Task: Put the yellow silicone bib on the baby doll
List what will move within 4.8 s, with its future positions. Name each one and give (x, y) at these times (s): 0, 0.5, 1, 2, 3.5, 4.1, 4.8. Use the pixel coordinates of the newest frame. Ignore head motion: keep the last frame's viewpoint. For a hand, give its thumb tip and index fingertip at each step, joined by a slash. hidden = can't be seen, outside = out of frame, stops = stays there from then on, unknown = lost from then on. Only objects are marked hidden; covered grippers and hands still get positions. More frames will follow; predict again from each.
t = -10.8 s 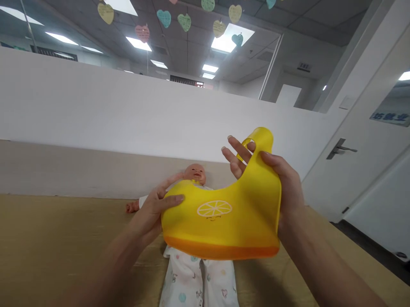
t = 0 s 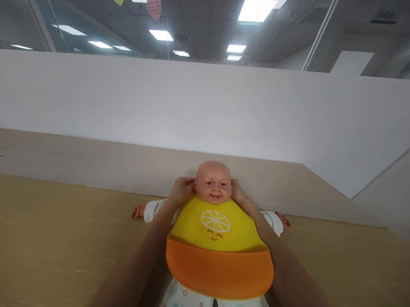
yellow and orange silicone bib: (218, 244) (216, 242) (213, 238) (212, 238) (212, 235) (211, 235) (208, 229)
left hand: (198, 186)/(202, 187) (196, 183)/(199, 187) (195, 188)/(198, 191) (192, 187)/(197, 189) (195, 182)/(198, 190) (196, 182)/(197, 192) (191, 190)/(192, 190)
right hand: (218, 185)/(218, 188) (227, 184)/(222, 180) unknown

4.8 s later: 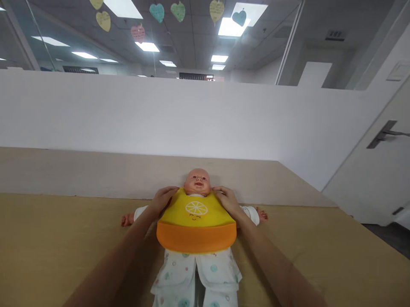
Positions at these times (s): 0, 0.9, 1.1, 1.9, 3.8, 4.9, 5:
yellow and orange silicone bib: (196, 222) (199, 211) stops
left hand: (179, 189)/(182, 190) (174, 198)/(179, 192) (178, 199)/(180, 194) (172, 198)/(176, 199) (155, 218)/(168, 203) (168, 218)/(173, 202) (167, 217)/(172, 203)
right hand: (218, 193)/(212, 190) (225, 198)/(220, 193) (226, 199)/(220, 195) (223, 199)/(220, 192) (247, 220)/(243, 205) (235, 289)/(225, 267) unknown

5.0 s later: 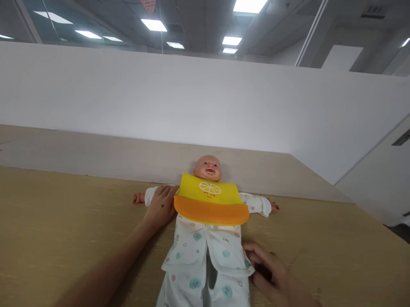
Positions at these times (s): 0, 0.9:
left hand: (175, 202)/(181, 188) (180, 171)/(181, 171)

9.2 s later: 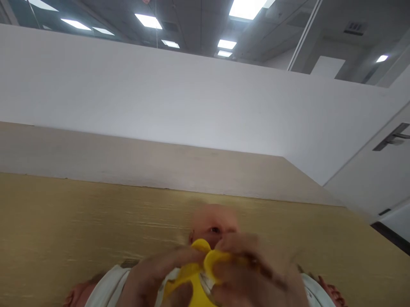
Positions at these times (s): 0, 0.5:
right hand: (221, 273)/(217, 259) (211, 288)/(211, 256)

